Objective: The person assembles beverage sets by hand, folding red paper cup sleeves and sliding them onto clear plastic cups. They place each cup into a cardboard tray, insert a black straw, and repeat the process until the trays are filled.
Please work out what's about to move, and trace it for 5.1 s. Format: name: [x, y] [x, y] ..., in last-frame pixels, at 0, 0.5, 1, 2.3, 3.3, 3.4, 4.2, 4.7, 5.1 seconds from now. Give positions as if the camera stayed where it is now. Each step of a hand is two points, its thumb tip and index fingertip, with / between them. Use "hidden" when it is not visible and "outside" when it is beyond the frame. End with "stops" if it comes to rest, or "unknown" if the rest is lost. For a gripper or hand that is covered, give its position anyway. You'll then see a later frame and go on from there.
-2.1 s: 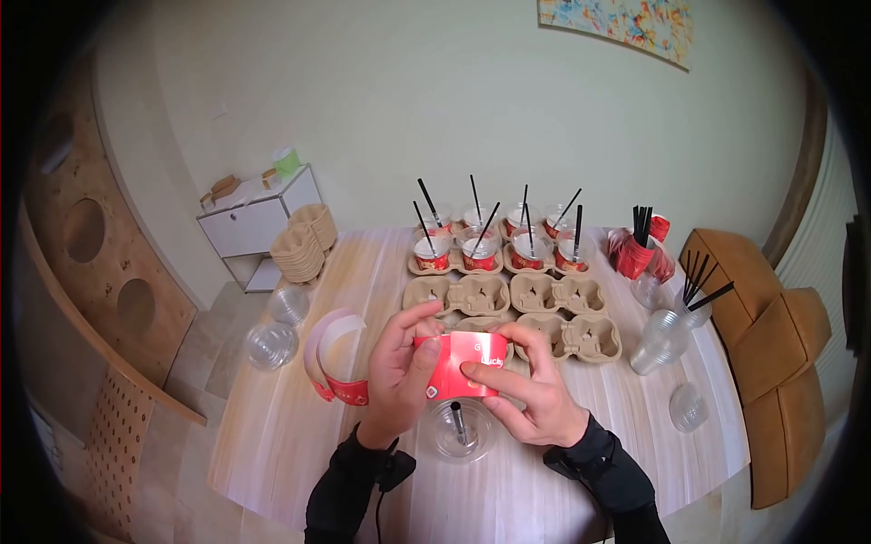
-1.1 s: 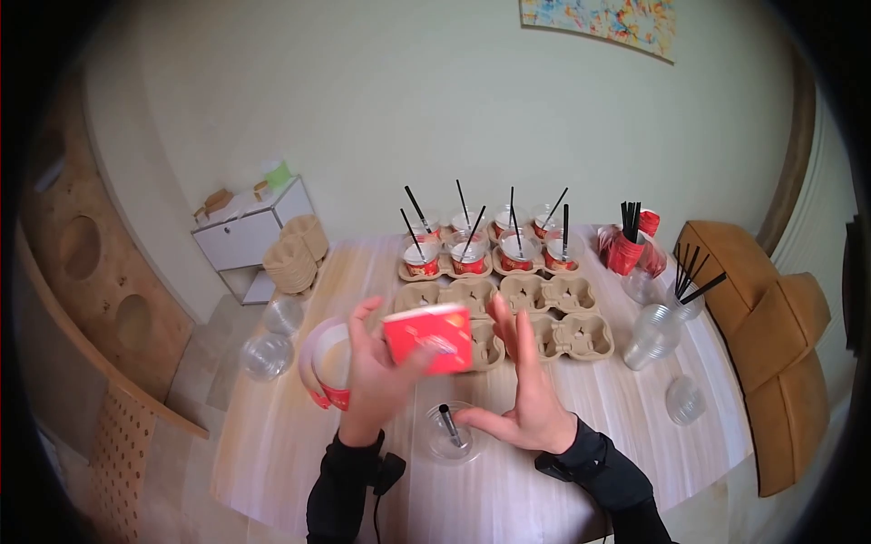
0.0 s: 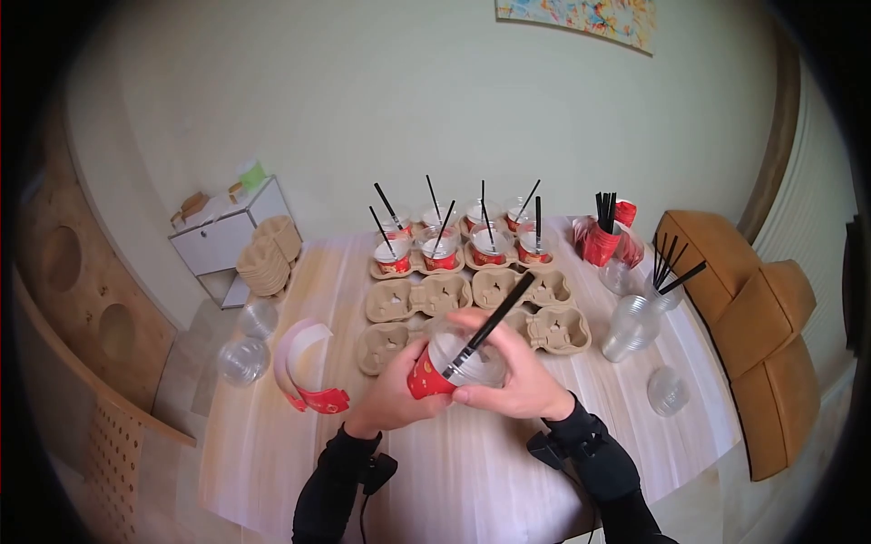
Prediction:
clear plastic cup with lid and straw: [459, 359] [428, 358] [382, 281] [392, 293] stops
red paper cup sleeve: [427, 378] [426, 371] [387, 299] [394, 307] stops
clear plastic cup: hidden hidden hidden [641, 323] [494, 408] [492, 409] [493, 423] [496, 407] [500, 408]
clear plastic lid: hidden hidden hidden [677, 392] [667, 388] [669, 387] [510, 422] [506, 405] [508, 406]
left hand: [454, 399]/[452, 344] [431, 376]/[448, 350] [343, 321]/[334, 300] [459, 390]/[458, 355] [501, 440]/[488, 363] [502, 443]/[490, 364] [515, 464]/[491, 360] [507, 440]/[486, 370] [511, 441]/[487, 363]
right hand: [457, 395]/[459, 310] [445, 364]/[441, 305] [381, 296]/[388, 253] [637, 321]/[624, 254] [656, 408]/[664, 367] [659, 404]/[672, 359] [483, 464]/[495, 380] [558, 375]/[590, 303] [690, 264]/[688, 272]

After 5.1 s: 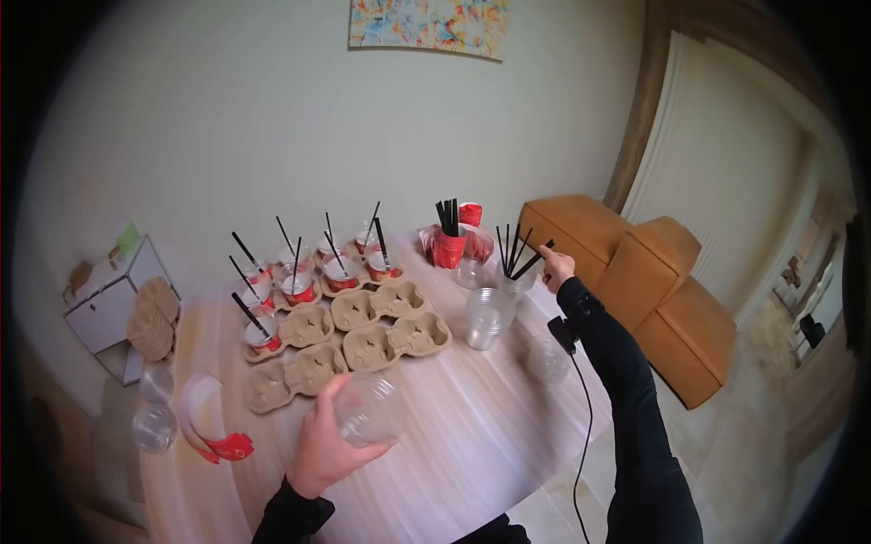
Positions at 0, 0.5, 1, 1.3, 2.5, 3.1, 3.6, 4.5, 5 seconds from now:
clear plastic cup: [367, 411] [353, 403] [341, 405] [325, 420] [329, 459] stops
clear plastic lid: [372, 407] [354, 399] [342, 401] [324, 414] [326, 455] stops
black straw: [532, 261] [509, 243] [358, 376] [336, 399] [323, 452] stops
red paper cup sleeve: hidden hidden [213, 450] [213, 450] [193, 391] [294, 330] [287, 371] [256, 400] [263, 397]
left hand: [390, 439]/[344, 374] [379, 434]/[332, 364] [374, 434]/[320, 359] [329, 449]/[287, 385] [178, 393]/[179, 392] [293, 402]/[272, 368] [254, 371]/[270, 372] [247, 382]/[244, 350] [243, 381]/[239, 350]
right hand: [539, 246]/[540, 252] [551, 213]/[546, 217] [359, 378]/[353, 352] [333, 453]/[313, 379] [364, 413]/[343, 352] [309, 392]/[313, 329] [333, 387]/[338, 323] [315, 427]/[283, 408] [314, 426]/[284, 407]

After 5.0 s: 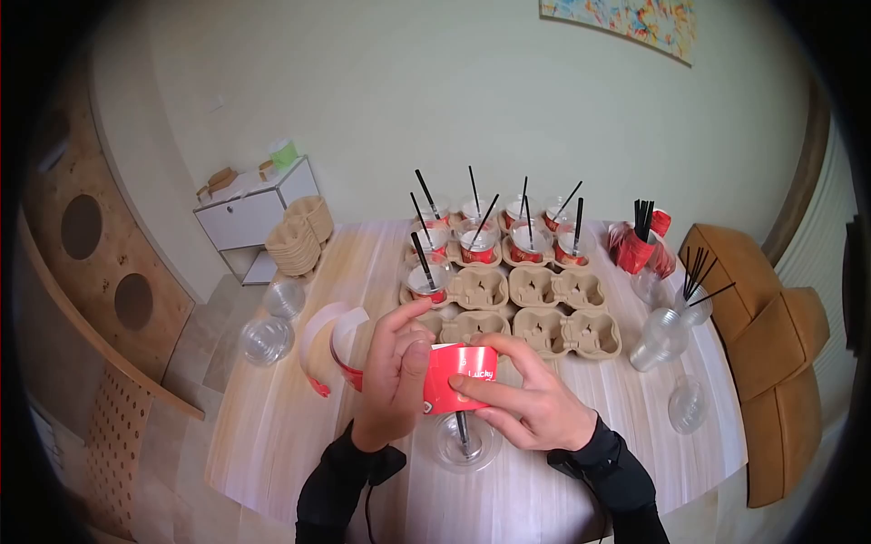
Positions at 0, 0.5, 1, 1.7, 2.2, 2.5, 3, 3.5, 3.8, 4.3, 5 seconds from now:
clear plastic cup: [464, 441] [464, 441] [464, 441] [460, 441] [552, 322] [500, 358] [496, 265] [476, 278] [476, 282] [491, 289] [491, 289]
clear plastic lid: [464, 438] [464, 438] [464, 438] [459, 436] [588, 312] [514, 350] [503, 254] [478, 267] [477, 274] [492, 282] [492, 282]
black straw: [463, 432] [463, 432] [463, 432] [459, 433] [604, 308] [540, 325] [518, 228] [482, 243] [482, 259] [491, 262] [491, 262]
red paper cup sleeve: [460, 378] [460, 379] [463, 384] [388, 307] [473, 353] [477, 374] [483, 281] [472, 293] [473, 298] [491, 303] [491, 303]
left hand: [423, 343]/[424, 304] [422, 340]/[422, 302] [441, 353]/[427, 303] [346, 297]/[404, 280] [473, 381]/[476, 332] [489, 394]/[492, 348] [477, 391]/[463, 352] [485, 418]/[480, 379] [486, 420]/[483, 380] [485, 422]/[482, 382] [502, 425]/[506, 379]
right hand: [482, 411]/[461, 385] [474, 413]/[455, 385] [473, 414]/[464, 362] [459, 479]/[444, 396] [573, 351]/[592, 263] [504, 388]/[505, 311] [492, 264]/[506, 229] [464, 281]/[484, 245] [466, 294]/[485, 256] [569, 334]/[564, 281] [671, 338]/[669, 260]

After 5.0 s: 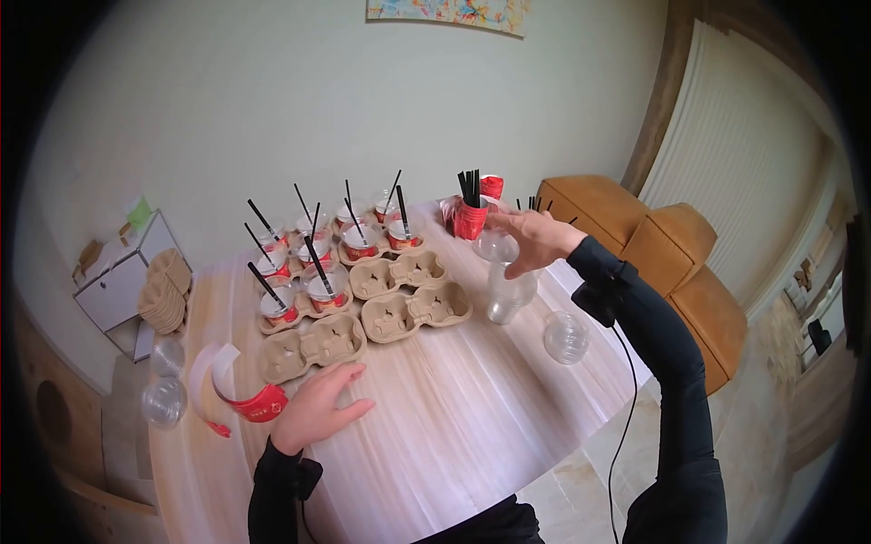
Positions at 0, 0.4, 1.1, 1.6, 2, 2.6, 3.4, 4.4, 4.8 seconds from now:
clear plastic cup: [509, 283] [416, 390] [371, 387] [381, 396] [367, 384] [377, 380] [359, 373] [342, 386] [343, 436]
clear plastic lid: [565, 336] [565, 336] [557, 329] [382, 387] [370, 374] [383, 374] [364, 366] [345, 380] [340, 429]
black straw: [572, 222] [572, 222] [572, 222] [572, 222] [572, 222] [554, 237] [572, 218] [354, 356] [336, 420]
left hand: [371, 407]/[360, 365] [413, 429]/[385, 364] [396, 414]/[366, 356] [408, 418]/[375, 361] [390, 399]/[359, 353] [392, 405]/[359, 355] [382, 405]/[341, 347] [367, 418]/[330, 355] [246, 409]/[248, 401]
right hand: [509, 283]/[488, 216] [442, 411]/[433, 359] [549, 332]/[561, 302] [388, 431]/[360, 350] [367, 407]/[364, 335] [557, 226]/[566, 225] [584, 199]/[577, 211] [347, 419]/[327, 339] [360, 467]/[325, 404]

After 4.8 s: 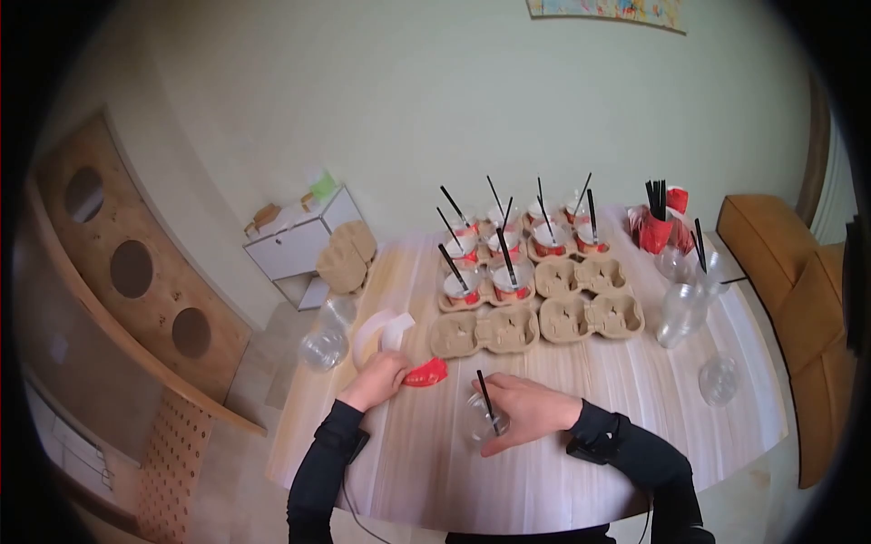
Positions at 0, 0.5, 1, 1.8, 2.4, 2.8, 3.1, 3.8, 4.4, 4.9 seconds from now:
clear plastic cup: [487, 419] [492, 419] [492, 419] [492, 419] [492, 419] [492, 419] [492, 419] [485, 408] [511, 332] [551, 261]
clear plastic lid: [487, 412] [491, 414] [491, 414] [491, 414] [491, 414] [491, 414] [491, 414] [484, 403] [523, 323] [560, 252]
black straw: [487, 403] [489, 409] [489, 409] [489, 409] [489, 409] [489, 409] [489, 409] [521, 356] [553, 296] [578, 233]
red paper cup sleeve: [421, 373] [379, 308] [539, 287] [451, 329] [454, 337] [457, 342] [459, 326] [425, 307] [495, 350] [533, 278]
left hand: [404, 373]/[408, 367] [373, 319]/[372, 320] [504, 359]/[497, 341] [438, 331]/[445, 338] [439, 331]/[441, 334] [443, 337]/[446, 339] [457, 328]/[442, 289] [419, 315]/[431, 289] [493, 354]/[507, 322] [442, 302]/[449, 286]
right hand: [490, 451]/[482, 386] [536, 353]/[535, 296] [522, 338]/[548, 287] [507, 355]/[487, 320] [500, 367]/[467, 355] [494, 373]/[464, 361] [489, 368]/[487, 304] [491, 438]/[474, 384] [516, 342]/[510, 283] [542, 263]/[562, 232]

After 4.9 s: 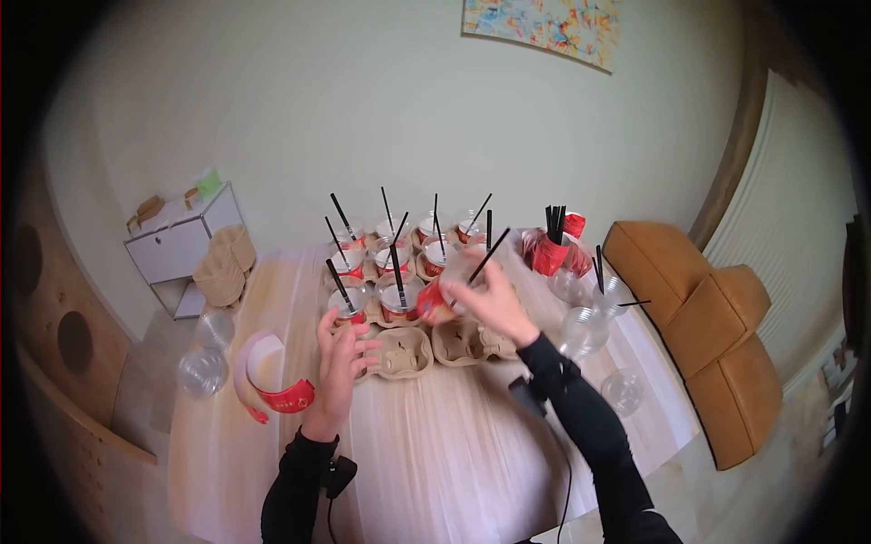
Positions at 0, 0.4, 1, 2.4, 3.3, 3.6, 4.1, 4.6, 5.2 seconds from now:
clear plastic lid: [467, 276] [450, 279] [453, 288] stops
black straw: [487, 257] [450, 264] stops
red paper cup sleeve: [437, 303] [443, 304] [454, 307] stops
clear plastic cup: hidden [580, 329] [587, 330] [498, 423] [509, 414] [489, 407] [429, 406] [426, 419] [431, 468]
clear plastic lid: [623, 390] [623, 390] [623, 390] [625, 388] [477, 402] [459, 395] [436, 388] [443, 401] [415, 448]
black straw: [634, 303] [634, 303] [634, 303] [634, 303] [634, 303] [632, 303] [643, 264] [466, 375] [404, 437]
left hand: [336, 328]/[340, 307] [332, 336]/[350, 308] [381, 362]/[411, 343] [472, 445]/[453, 375] [471, 434]/[417, 348] [458, 425]/[407, 341] [456, 426]/[417, 344] [462, 437]/[433, 362] [279, 396]/[275, 394]
right hand: [445, 287]/[465, 254] [428, 294]/[454, 260] [574, 357]/[553, 298] [619, 383]/[629, 360] [444, 431]/[452, 360] [627, 304]/[641, 296] [676, 259]/[659, 262] [449, 400]/[443, 358] [418, 481]/[390, 397]

